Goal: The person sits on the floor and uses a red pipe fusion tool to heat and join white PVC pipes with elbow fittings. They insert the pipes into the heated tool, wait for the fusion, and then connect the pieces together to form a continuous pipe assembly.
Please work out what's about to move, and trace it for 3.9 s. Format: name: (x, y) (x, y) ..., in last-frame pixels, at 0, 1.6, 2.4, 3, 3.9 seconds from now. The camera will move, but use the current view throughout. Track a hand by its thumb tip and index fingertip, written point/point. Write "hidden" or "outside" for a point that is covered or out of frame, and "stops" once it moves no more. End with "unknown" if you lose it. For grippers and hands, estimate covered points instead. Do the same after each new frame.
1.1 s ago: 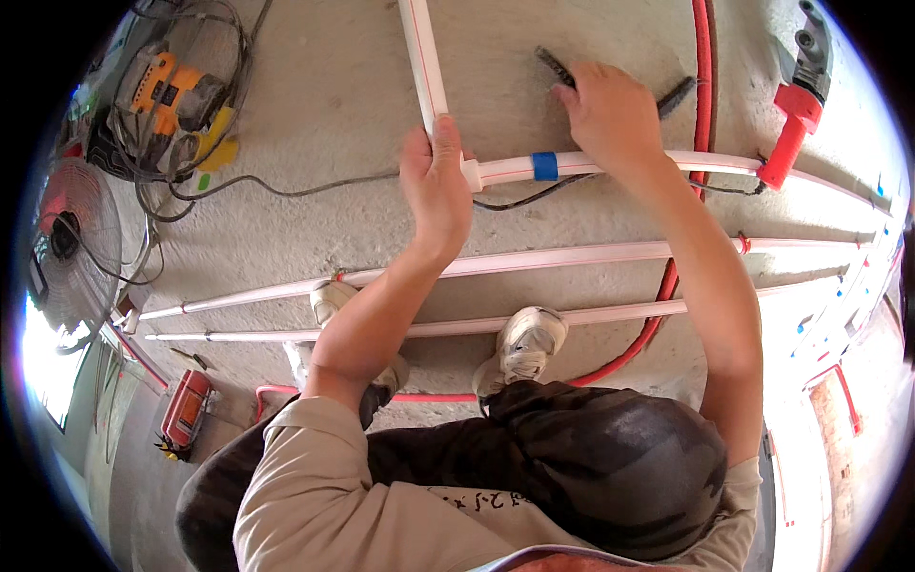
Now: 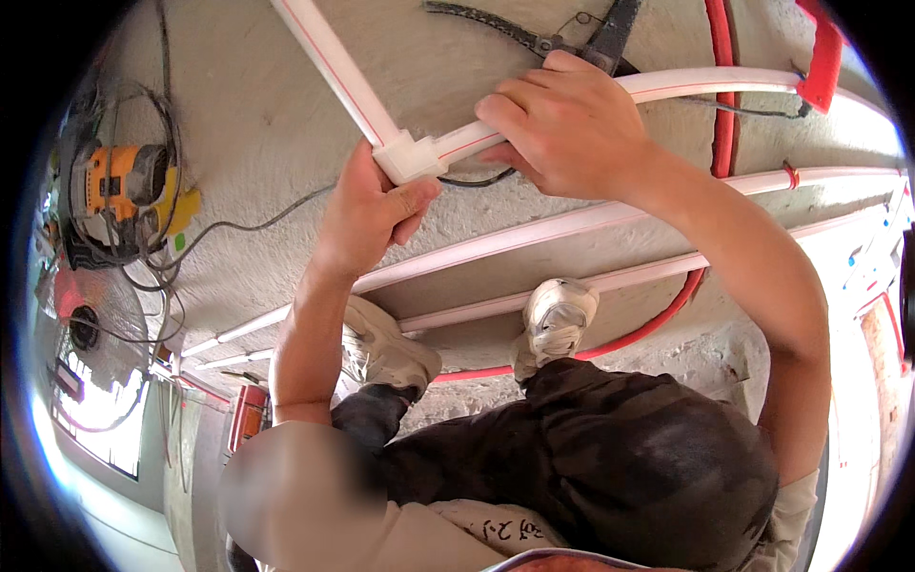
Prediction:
white pipe assembly with elbow fitting: (409, 159) (426, 157) (437, 144) (430, 152) (425, 154)
left hand: (434, 181)/(416, 158) (455, 174)/(427, 146) (403, 96)/(422, 116) (336, 99)/(398, 108) (390, 90)/(399, 108)
right hand: (498, 152)/(510, 125) (503, 154)/(514, 126) (503, 146)/(514, 112) (499, 147)/(501, 123) (520, 132)/(524, 126)

